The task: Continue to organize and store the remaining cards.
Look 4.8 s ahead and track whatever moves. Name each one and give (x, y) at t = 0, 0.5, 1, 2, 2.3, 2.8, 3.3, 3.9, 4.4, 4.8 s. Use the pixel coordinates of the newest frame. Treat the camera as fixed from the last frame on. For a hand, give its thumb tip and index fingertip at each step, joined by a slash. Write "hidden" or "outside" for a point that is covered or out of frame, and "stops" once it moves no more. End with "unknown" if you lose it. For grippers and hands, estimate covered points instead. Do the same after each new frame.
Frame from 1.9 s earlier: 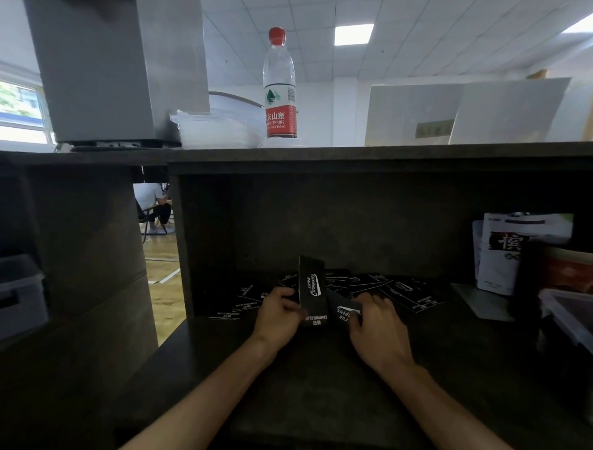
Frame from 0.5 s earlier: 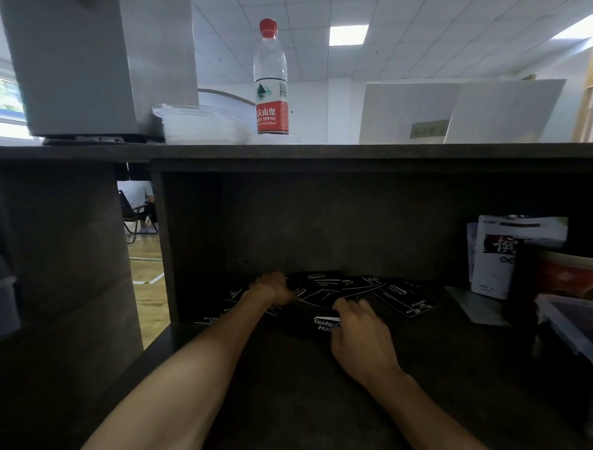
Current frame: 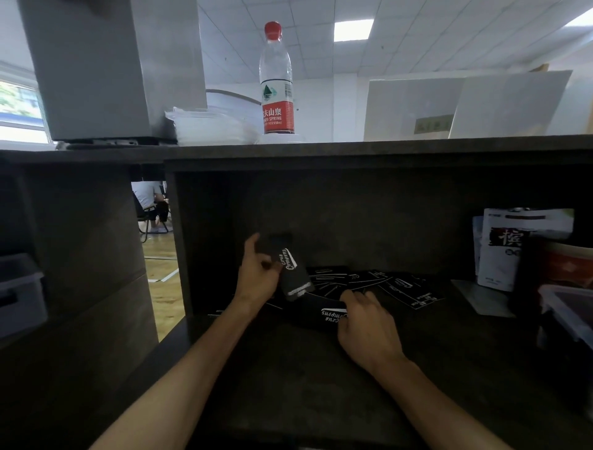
stack of black cards: (328, 314) (326, 317) (326, 316) (325, 319) (321, 319) (325, 317) (328, 317) (327, 318) (325, 321) (327, 328)
black card with white logo: hidden (293, 289) (268, 290) hidden hidden hidden hidden hidden hidden hidden
left hand: (279, 265)/(260, 234) (271, 297)/(287, 298) (247, 277)/(236, 258) (315, 282)/(323, 274) (270, 277)/(270, 274) (299, 276)/(298, 273) (295, 303)/(305, 288) (301, 299)/(300, 290) (277, 280)/(269, 252) (275, 308)/(287, 292)
right hand: (343, 313)/(339, 300) (344, 317)/(335, 299) (343, 317)/(334, 298) (341, 319)/(332, 294) (334, 316)/(326, 304) (341, 315)/(334, 297) (347, 316)/(338, 299) (346, 317)/(337, 301) (340, 318)/(333, 297) (350, 328)/(334, 303)

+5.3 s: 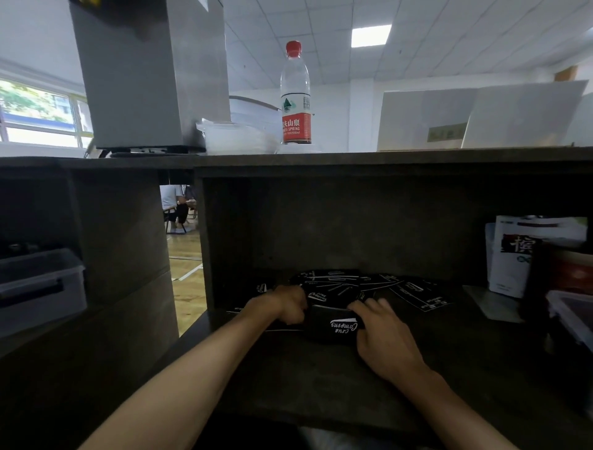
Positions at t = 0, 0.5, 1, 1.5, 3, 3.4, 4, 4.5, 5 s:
black card with white logo: hidden (299, 285) (319, 299) hidden hidden hidden hidden hidden hidden
black card with white logo: hidden hidden hidden hidden hidden hidden (273, 311) (283, 322) hidden
left hand: (301, 317)/(305, 310) (280, 272)/(271, 241) (297, 288)/(310, 292) (302, 286)/(295, 282) (297, 277)/(306, 267) (306, 315)/(321, 311) (268, 303)/(271, 292) (284, 321)/(272, 292) (305, 312)/(326, 315)

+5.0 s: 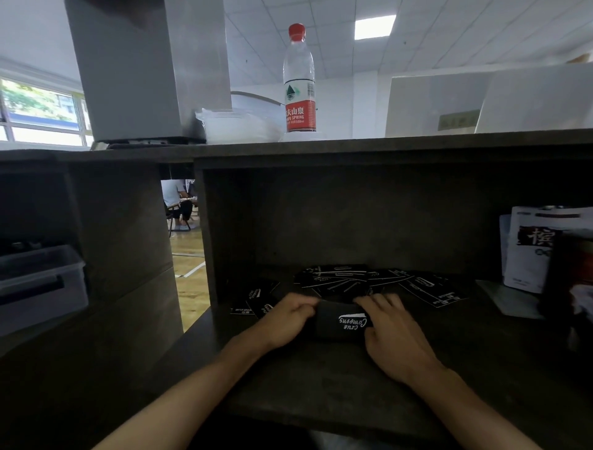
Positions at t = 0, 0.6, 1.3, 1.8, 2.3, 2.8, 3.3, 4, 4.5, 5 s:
black card with white logo: (267, 309) (281, 319) hidden hidden hidden hidden hidden hidden hidden hidden
black card with white logo: hidden hidden (251, 297) (262, 302) (271, 307) (316, 300) hidden hidden hidden hidden
black card with white logo: hidden hidden hidden hidden hidden hidden hidden (273, 288) (324, 302) hidden
left hand: (312, 309)/(334, 312) (285, 311)/(262, 292) (317, 301)/(332, 305) (278, 293)/(272, 298) (277, 318)/(263, 293) (300, 293)/(301, 294) (272, 299)/(270, 305) (260, 261)/(261, 255) (309, 297)/(327, 301) (269, 293)/(265, 287)
right hand: (367, 324)/(352, 290) (369, 324)/(355, 301) (367, 322)/(355, 285) (366, 322)/(354, 298) (366, 321)/(354, 297) (366, 322)/(359, 293) (365, 323)/(353, 299) (365, 323)/(354, 298) (365, 323)/(357, 293) (364, 325)/(357, 302)

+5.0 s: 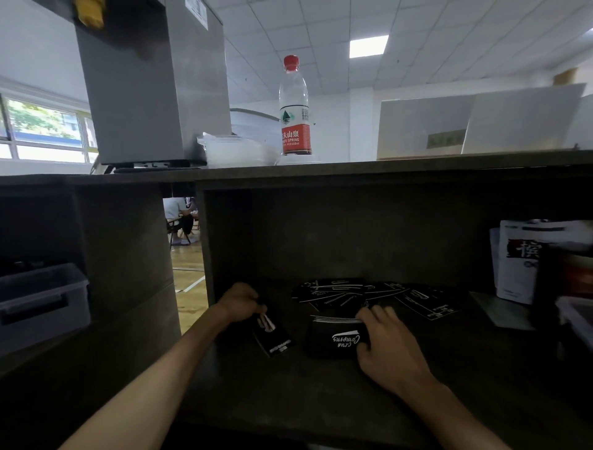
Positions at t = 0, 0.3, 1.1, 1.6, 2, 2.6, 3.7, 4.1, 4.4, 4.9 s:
stack of black cards: (339, 338) (339, 333) (403, 335) stops
black card with white logo: (271, 332) (307, 324) hidden hidden hidden hidden hidden hidden hidden hidden
black card with white logo: hidden hidden hidden (337, 292) (334, 299) (314, 291) hidden hidden hidden hidden
black card with white logo: hidden hidden hidden hidden hidden hidden (318, 299) (334, 285) (374, 302) hidden
left hand: (267, 308)/(263, 302) (292, 318)/(312, 313) (357, 285)/(370, 288) (337, 298)/(328, 290) (338, 306)/(325, 289) (301, 280)/(309, 279) (323, 305)/(308, 291) (333, 286)/(316, 264) (365, 300)/(365, 284) (332, 292)/(333, 282)
right hand: (358, 339)/(351, 316) (352, 337)/(358, 290) (413, 336)/(405, 311) (413, 335)/(406, 316) (413, 338)/(407, 321) (413, 338)/(406, 320) (411, 341)/(403, 310) (411, 342)/(404, 314) (412, 341)/(409, 306) (411, 339)/(401, 312)

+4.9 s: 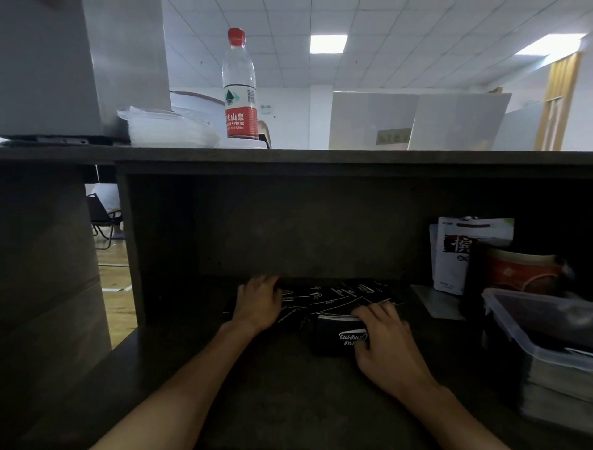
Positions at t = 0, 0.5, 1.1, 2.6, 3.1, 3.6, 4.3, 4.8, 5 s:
black card with white logo: hidden hidden hidden hidden (268, 304) (332, 304) hidden hidden hidden
left hand: (278, 289)/(281, 278) (277, 305)/(273, 297) (299, 303)/(293, 279) (296, 301)/(294, 287) (278, 282)/(283, 282) (309, 322)/(326, 310) (289, 295)/(293, 281) (311, 286)/(318, 296) (324, 309)/(306, 296)
right hand: (355, 336)/(346, 308) (355, 336)/(347, 310) (354, 335)/(346, 308) (352, 334)/(346, 308) (353, 333)/(346, 307) (352, 336)/(355, 291) (353, 338)/(344, 305) stops

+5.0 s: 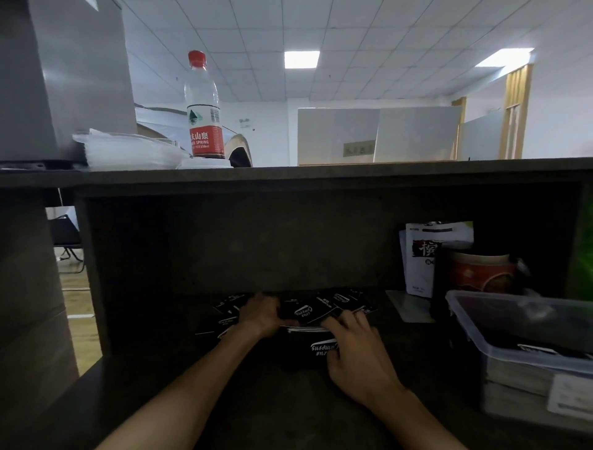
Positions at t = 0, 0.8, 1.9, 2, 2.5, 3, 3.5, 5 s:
black card with white logo: hidden hidden hidden hidden hidden (274, 281) (304, 308) hidden
left hand: (299, 322)/(281, 310) (305, 312)/(313, 316) (306, 312)/(328, 318) (307, 298)/(317, 304) (267, 318)/(260, 307) (256, 281)/(256, 273) (279, 312)/(289, 302) (301, 310)/(307, 309)
right hand: (327, 346)/(317, 316) (326, 347)/(324, 316) (325, 350)/(319, 311) (326, 348)/(320, 312) (330, 345)/(324, 319) (329, 345)/(324, 317) (328, 343)/(330, 298) (326, 344)/(330, 308)

